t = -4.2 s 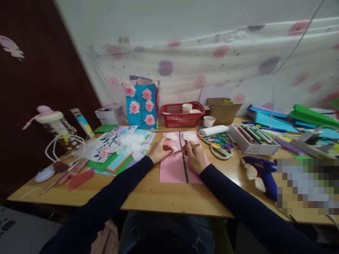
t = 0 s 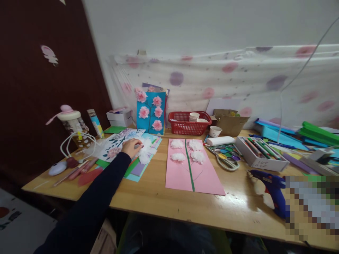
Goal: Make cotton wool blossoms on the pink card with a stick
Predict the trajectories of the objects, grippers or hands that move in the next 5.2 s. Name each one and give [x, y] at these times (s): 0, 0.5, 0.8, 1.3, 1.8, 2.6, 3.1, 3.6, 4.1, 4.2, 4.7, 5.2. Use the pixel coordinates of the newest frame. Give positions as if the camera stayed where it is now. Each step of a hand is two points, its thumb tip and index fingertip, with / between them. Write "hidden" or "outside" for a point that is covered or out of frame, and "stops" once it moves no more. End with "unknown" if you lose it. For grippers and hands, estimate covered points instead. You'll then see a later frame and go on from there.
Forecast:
thin pinkish-brown stick: hidden hidden hidden [202, 141] [201, 146] [199, 147] [199, 150] [194, 153] stops
small white cotton wool tuft: hidden hidden hidden hidden hidden [136, 140] [180, 149] [181, 155] stops
left hand: [142, 146]/[141, 146] [141, 143]/[141, 144] [143, 145]/[144, 144] [143, 144]/[142, 147] [144, 147]/[144, 146] [143, 139]/[142, 140] [179, 149]/[178, 148] [182, 156]/[176, 155] [182, 159]/[176, 154] [183, 159]/[178, 154] [182, 158]/[176, 158] [179, 155]/[179, 155]

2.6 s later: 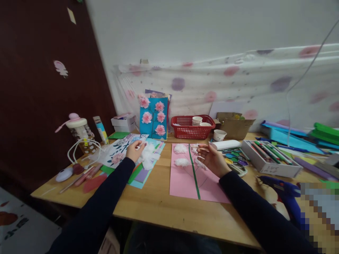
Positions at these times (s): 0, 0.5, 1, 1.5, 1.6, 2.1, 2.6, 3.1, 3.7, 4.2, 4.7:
thin pinkish-brown stick: [203, 152] [203, 156] [198, 159] [200, 160] [200, 160] [198, 160] [200, 159] [200, 159] [203, 165] stops
small white cotton wool tuft: [139, 146] [184, 155] [185, 161] [185, 160] [185, 160] [185, 161] [186, 160] [186, 160] [185, 162] stops
left hand: [146, 145]/[145, 145] [183, 154]/[181, 153] [186, 162]/[180, 160] [186, 165]/[179, 159] [186, 165]/[182, 159] [186, 164]/[180, 164] [182, 161]/[183, 161] [184, 162]/[184, 162] [187, 165]/[183, 165] [187, 166]/[183, 167] [186, 168]/[183, 167]
right hand: [207, 143]/[200, 147] [194, 154]/[195, 153] [188, 161]/[195, 160] [189, 160]/[196, 160] [189, 160]/[195, 160] [188, 161]/[195, 162] [190, 158]/[198, 160] [191, 158]/[198, 160] [189, 161]/[198, 164] stops

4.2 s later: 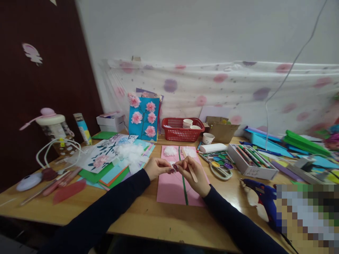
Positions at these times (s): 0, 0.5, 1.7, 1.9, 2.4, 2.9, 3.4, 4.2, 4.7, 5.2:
thin pinkish-brown stick: [191, 170] [191, 171] [191, 169] [191, 169] [192, 166] [194, 167] [194, 165] [190, 168] [187, 159] [183, 170]
small white cotton wool tuft: [174, 166] [174, 167] [174, 165] [173, 165] [173, 164] [175, 163] [179, 161] [172, 164] [169, 161] [170, 168]
thin white cotton wool wisp: hidden hidden hidden hidden hidden [170, 168] [150, 179] [147, 182] [145, 184] [145, 184]
left hand: [175, 170]/[172, 170] [175, 172]/[172, 171] [173, 169]/[173, 171] [172, 169]/[173, 171] [168, 162]/[165, 165] [172, 167]/[166, 166] [152, 180]/[153, 172] [172, 165]/[168, 161] [168, 162]/[167, 157] [171, 171]/[170, 166]
right hand: [178, 166]/[187, 169] [177, 166]/[187, 170] [179, 165]/[187, 169] [180, 165]/[187, 168] [182, 162]/[189, 166] [182, 161]/[189, 166] [183, 160]/[190, 164] [178, 165]/[186, 167] [202, 152]/[186, 160] [196, 153]/[186, 169]

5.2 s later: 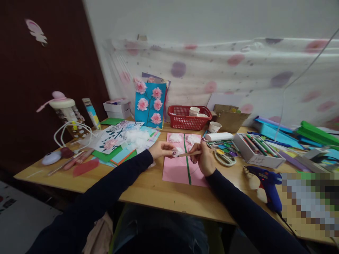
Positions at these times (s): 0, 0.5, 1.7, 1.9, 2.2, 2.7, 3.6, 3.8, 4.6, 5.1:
left hand: [177, 154]/[176, 151] [178, 153]/[177, 154] [179, 160]/[179, 157] [178, 161]/[179, 156] [178, 159]/[179, 155] [175, 153]/[174, 149] [174, 152]/[176, 151] stops
right hand: [203, 139]/[192, 154] [203, 139]/[192, 152] [203, 139]/[196, 154] [203, 140]/[195, 154] [203, 139]/[194, 154] [206, 138]/[197, 151] [192, 143]/[186, 153] [192, 143]/[186, 153] [190, 144]/[185, 155] [187, 145]/[183, 156]

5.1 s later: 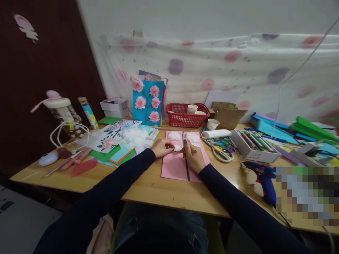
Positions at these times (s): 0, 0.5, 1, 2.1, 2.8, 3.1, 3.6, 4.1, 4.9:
thin pinkish-brown stick: [185, 152] [189, 149] [195, 149] [194, 151] [194, 150] [193, 150] [191, 151] [189, 152] [189, 153]
thin white cotton wool wisp: [149, 161] [149, 161] [149, 161] [145, 164] [157, 145] [173, 146] [174, 148] [176, 149] [176, 152]
left hand: [173, 150]/[174, 149] [173, 149]/[174, 148] [154, 153]/[154, 149] [149, 165]/[150, 161] [160, 144]/[157, 141] [175, 150]/[171, 140] [175, 152]/[174, 143] [176, 153]/[176, 145] [177, 155]/[177, 148]
right hand: [186, 142]/[182, 153] [191, 139]/[185, 150] [198, 138]/[191, 151] [197, 139]/[190, 151] [197, 139]/[190, 151] [198, 138]/[191, 150] [196, 139]/[190, 151] stops

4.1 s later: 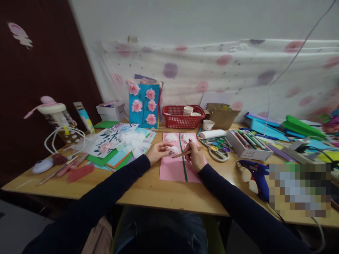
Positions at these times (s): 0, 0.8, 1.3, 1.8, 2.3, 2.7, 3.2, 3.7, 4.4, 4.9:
thin white cotton wool wisp: [172, 151] [172, 153] [172, 153] [173, 152] [173, 158] [173, 156] [173, 152] [173, 150] stops
left hand: [173, 154]/[172, 147] [174, 156]/[174, 150] [173, 155]/[173, 152] [174, 157]/[172, 150] [173, 162]/[174, 152] [174, 161]/[174, 152] [171, 158]/[171, 149] [168, 152]/[169, 144] stops
right hand: [190, 141]/[185, 153] [190, 141]/[186, 152] [194, 140]/[189, 151] [198, 138]/[192, 149] [193, 140]/[190, 152] [194, 140]/[189, 152] [195, 139]/[190, 150] [189, 140]/[183, 151] [188, 141]/[183, 152] [184, 141]/[180, 153]

